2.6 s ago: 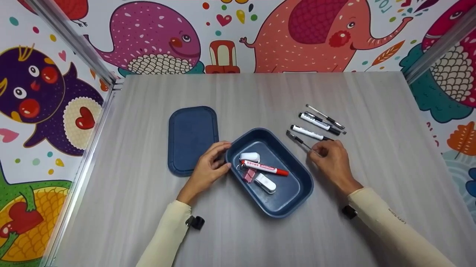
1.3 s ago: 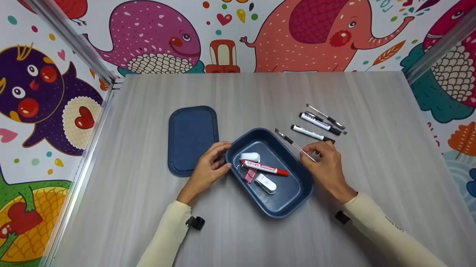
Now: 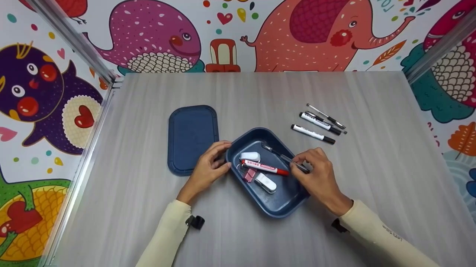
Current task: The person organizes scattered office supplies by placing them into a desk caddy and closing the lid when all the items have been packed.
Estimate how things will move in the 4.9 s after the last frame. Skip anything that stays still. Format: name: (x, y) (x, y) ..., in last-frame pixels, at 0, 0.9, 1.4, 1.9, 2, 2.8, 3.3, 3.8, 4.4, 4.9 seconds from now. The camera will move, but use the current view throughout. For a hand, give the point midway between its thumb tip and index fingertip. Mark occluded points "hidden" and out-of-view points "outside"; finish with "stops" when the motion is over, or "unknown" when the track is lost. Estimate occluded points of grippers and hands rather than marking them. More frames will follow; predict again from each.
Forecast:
clear gel pen with black cap: (286, 158) (282, 169) stops
right hand: (293, 167) (293, 166) (297, 162) (301, 159) (302, 158) (313, 153) (316, 151) (318, 149) (323, 146) (325, 144)

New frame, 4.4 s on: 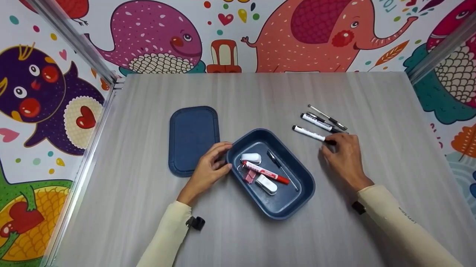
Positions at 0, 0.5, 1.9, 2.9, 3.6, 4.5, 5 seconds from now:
white marker with black cap: (314, 135) (314, 136) (315, 135) (316, 135) (313, 138) (304, 144) (300, 148)
right hand: (324, 147) (326, 145) (323, 144) (322, 144) (320, 148) (310, 154) (307, 159)

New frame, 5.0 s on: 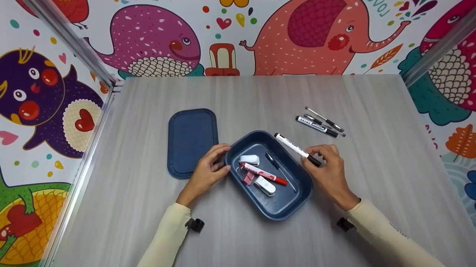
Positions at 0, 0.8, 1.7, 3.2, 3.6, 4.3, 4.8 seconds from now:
white marker with black cap: (297, 150) (288, 162) (278, 163) (277, 173) stops
right hand: (305, 160) (294, 171) (286, 172) (284, 166) (296, 157) (309, 151) (316, 146)

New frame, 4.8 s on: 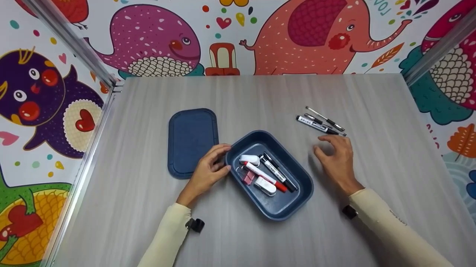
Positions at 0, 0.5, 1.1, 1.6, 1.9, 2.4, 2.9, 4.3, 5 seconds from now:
white marker with black cap: (318, 126) (318, 126) (317, 126) (317, 127) (317, 128) (316, 128) (316, 128) (299, 139) (293, 144)
right hand: (317, 146) (326, 141) (327, 136) (326, 137) (325, 138) (324, 138) (322, 138) (304, 149) (298, 154)

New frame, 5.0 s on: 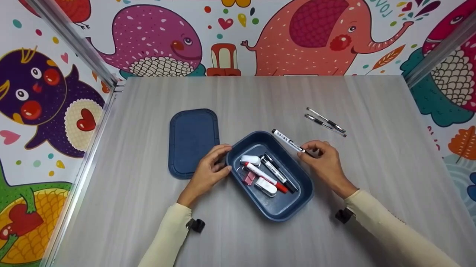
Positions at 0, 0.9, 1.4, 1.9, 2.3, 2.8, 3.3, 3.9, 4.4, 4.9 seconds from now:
white marker with black cap: (294, 145) (288, 154) (288, 156) (285, 158) (284, 160) (279, 170) stops
right hand: (299, 155) (293, 164) (292, 166) (290, 168) (288, 168) (288, 168) (290, 166) (297, 161) (301, 159) (312, 151)

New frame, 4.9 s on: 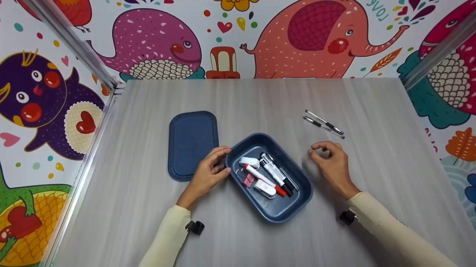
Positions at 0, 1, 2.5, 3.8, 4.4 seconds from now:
right hand: (310, 153) (323, 144) (331, 136) (328, 138) (327, 140)

